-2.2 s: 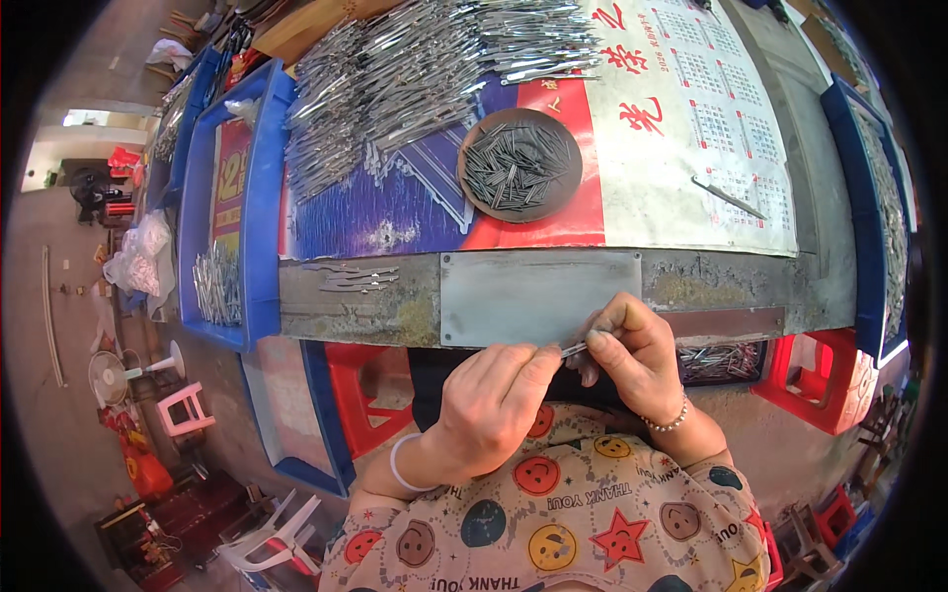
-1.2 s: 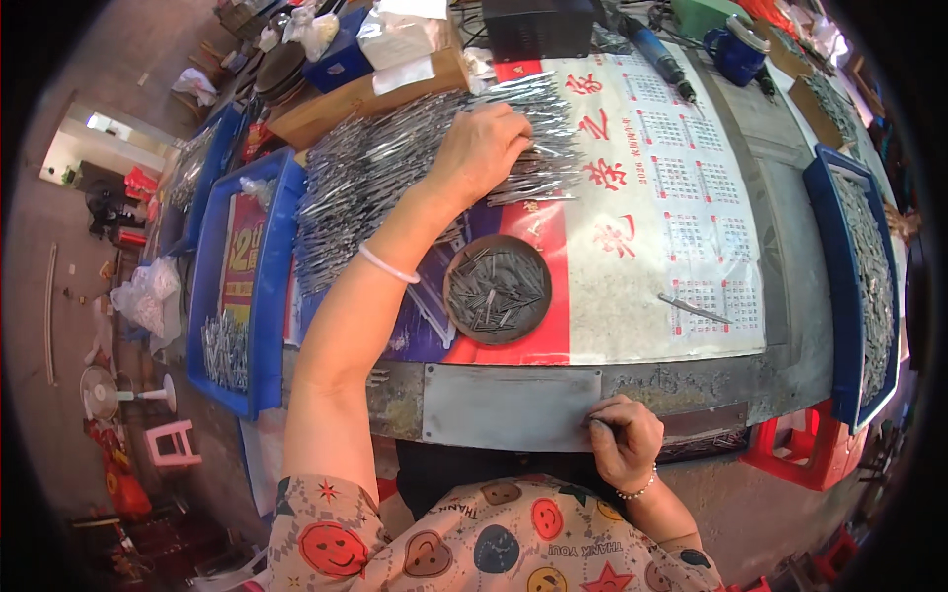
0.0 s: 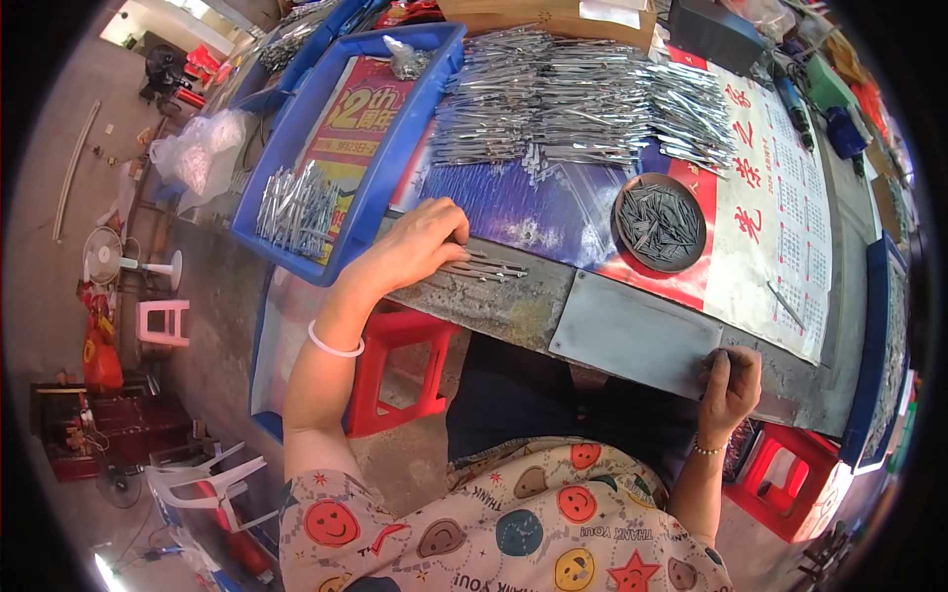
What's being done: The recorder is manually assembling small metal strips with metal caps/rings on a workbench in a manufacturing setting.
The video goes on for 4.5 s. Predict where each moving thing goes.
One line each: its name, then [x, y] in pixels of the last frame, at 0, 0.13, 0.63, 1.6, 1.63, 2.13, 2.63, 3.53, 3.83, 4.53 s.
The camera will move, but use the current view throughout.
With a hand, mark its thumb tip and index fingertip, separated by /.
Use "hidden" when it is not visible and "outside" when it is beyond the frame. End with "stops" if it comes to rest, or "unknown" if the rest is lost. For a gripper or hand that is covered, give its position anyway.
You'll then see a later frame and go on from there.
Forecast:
slim metal strip: [468, 253] [467, 252] [482, 315] [606, 419] [607, 418] [610, 407] [616, 404] [611, 412] stops
left hand: [460, 254]/[454, 238] [461, 253]/[451, 238] [470, 312]/[466, 303] [592, 431]/[605, 417] [593, 431]/[606, 416] [593, 418]/[607, 403] [595, 417]/[606, 401] [594, 425]/[602, 409] [595, 434]/[602, 417] [606, 423]/[608, 408]
right hand: [723, 354]/[723, 355] [720, 353]/[720, 355] [708, 282]/[714, 268] [679, 220]/[672, 198] [680, 219]/[674, 197] [674, 293]/[680, 295] [644, 403]/[633, 392] [639, 414]/[640, 400] [638, 420]/[637, 412] [637, 401]/[649, 398]

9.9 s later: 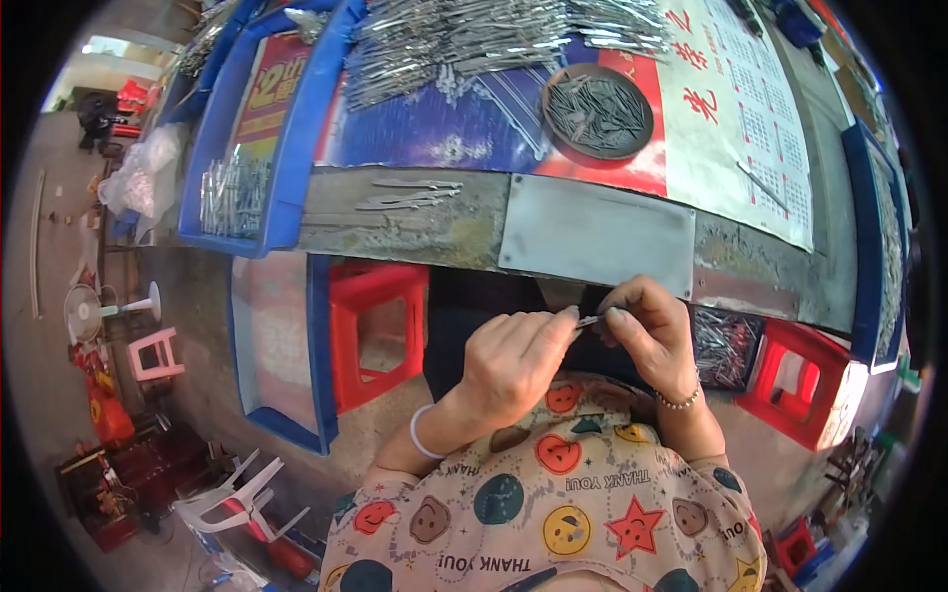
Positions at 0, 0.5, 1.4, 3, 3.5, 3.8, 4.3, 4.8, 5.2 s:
slim metal strip: [584, 321] [584, 328] [591, 323] [610, 16] outside hidden hidden hidden hidden
slim metal strip: [418, 184] [418, 184] [418, 184] hidden hidden hidden [430, 190] [426, 175] [519, 209]
left hand: [563, 332]/[569, 311] [565, 337]/[569, 317] [565, 338]/[575, 310] [607, 22]/[604, 14] [628, 4]/outside [565, 67]/[567, 53] [419, 191]/[416, 175] [425, 178]/[414, 170] [510, 236]/[508, 205]
right hand: [610, 312]/[610, 314] [606, 319]/[607, 324] [605, 313]/[610, 324] [703, 267]/[705, 269] [695, 272]/[696, 274] [700, 267]/[701, 265] [713, 247]/[711, 252] [709, 243]/[706, 252] [705, 233]/[705, 245]

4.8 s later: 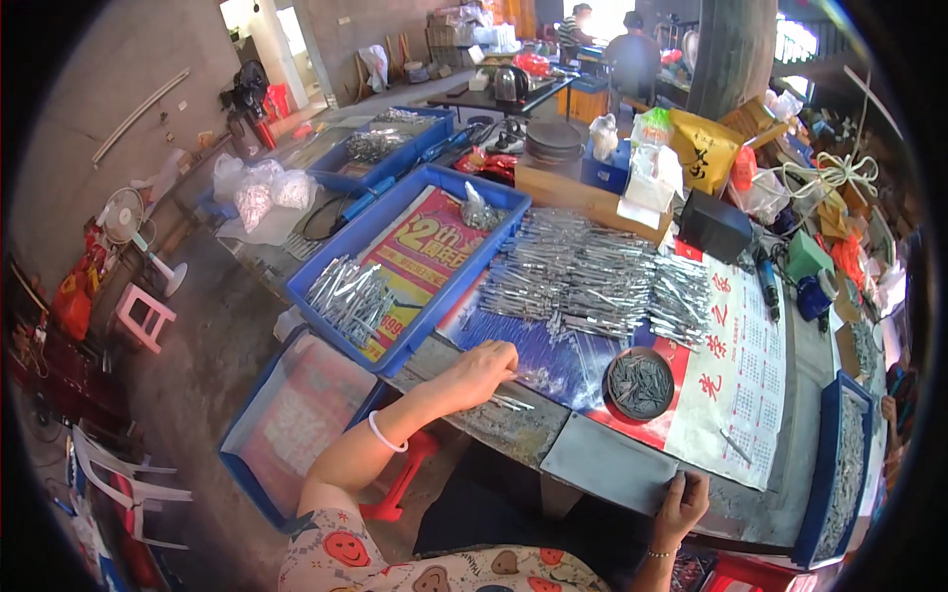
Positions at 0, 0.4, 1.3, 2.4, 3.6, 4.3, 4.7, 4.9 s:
slim metal strip: [518, 379] [587, 429] [576, 521] [601, 489] [610, 504] [606, 510] [612, 516] [617, 515]
left hand: [513, 379]/[510, 370] [572, 441]/[578, 423] [561, 531]/[570, 523] [585, 499]/[592, 492] [590, 512]/[593, 508] [586, 517]/[592, 506] [590, 523]/[597, 512] [593, 523]/[601, 512]
right hand: [683, 477]/[679, 482] [682, 470]/[680, 478] [658, 393]/[659, 380] [641, 470]/[641, 450] [633, 509]/[640, 497] [617, 514]/[622, 504] [623, 522]/[630, 515] [627, 519]/[632, 515]

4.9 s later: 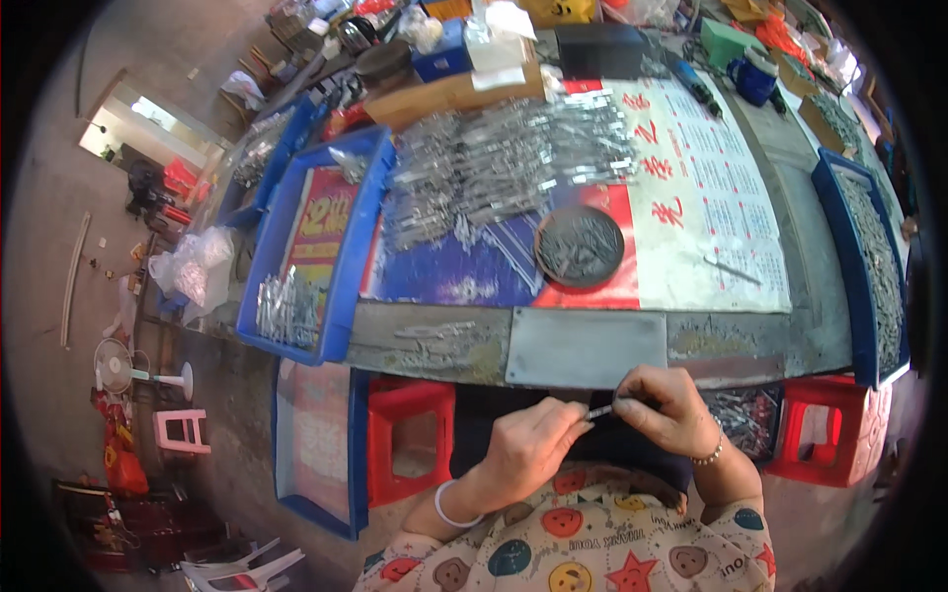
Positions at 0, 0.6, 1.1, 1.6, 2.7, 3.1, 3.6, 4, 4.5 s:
slim metal strip: [597, 413] [599, 411] [594, 406] [593, 403] [576, 168] [593, 110] hidden hidden hidden
slim metal strip: [428, 336] [428, 336] [428, 336] [428, 336] [428, 336] [428, 336] [428, 336] [428, 336] [450, 327]
left hand: [583, 426]/[583, 412] [581, 425]/[581, 406] [572, 419]/[576, 399] [571, 417]/[575, 395] [565, 186]/[567, 175] [588, 121]/[588, 115] [549, 151]/[550, 139] [446, 301]/[447, 289] [445, 337]/[433, 324]
right hand: [619, 409]/[626, 401] [620, 399]/[627, 405] [611, 396]/[619, 404] [609, 393]/[621, 401] [658, 374]/[669, 362] [649, 364]/[662, 352] [653, 363]/[662, 359] [663, 352]/[667, 353] [667, 343]/[671, 344]

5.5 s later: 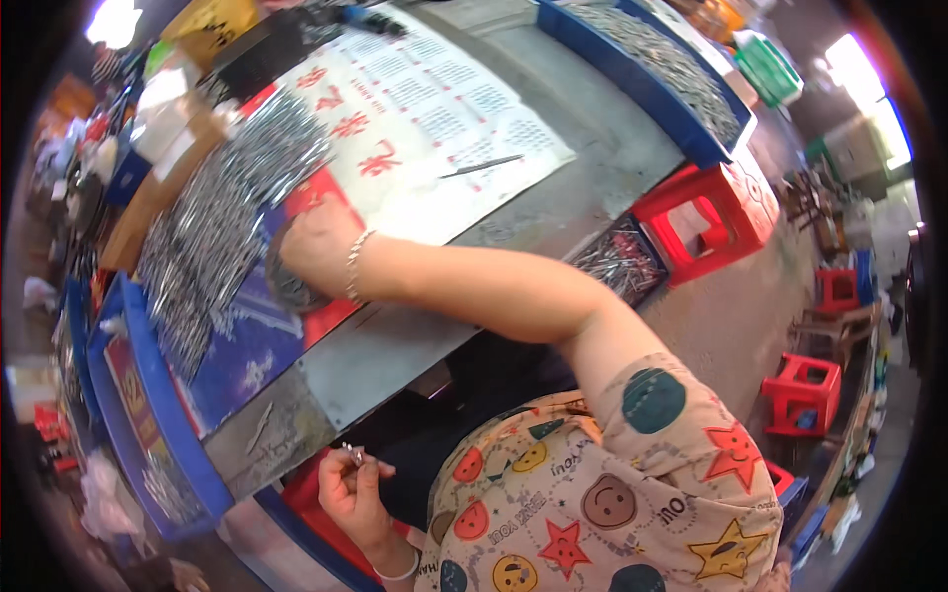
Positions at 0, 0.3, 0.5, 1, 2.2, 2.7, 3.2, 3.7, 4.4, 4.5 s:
slim metal strip: [353, 451] [373, 440] [376, 443] [378, 419] [344, 449] [373, 449] [378, 451] [381, 456] [395, 456] [394, 455]
left hand: [367, 460]/[356, 456] [380, 448]/[370, 442] [383, 448]/[373, 442] [413, 418]/[409, 413] [386, 434]/[393, 428] [404, 444]/[404, 431] [407, 447]/[409, 438] [410, 448]/[393, 445] [421, 453]/[396, 448] [418, 454]/[397, 447]
right hand: [317, 268]/[316, 261] [307, 275]/[304, 264] [289, 282]/[282, 270] [310, 274]/[292, 259] [385, 423]/[383, 415] [382, 405]/[388, 399] [382, 409]/[389, 401] [393, 417]/[406, 408] [413, 428]/[426, 417] [416, 430]/[426, 418]

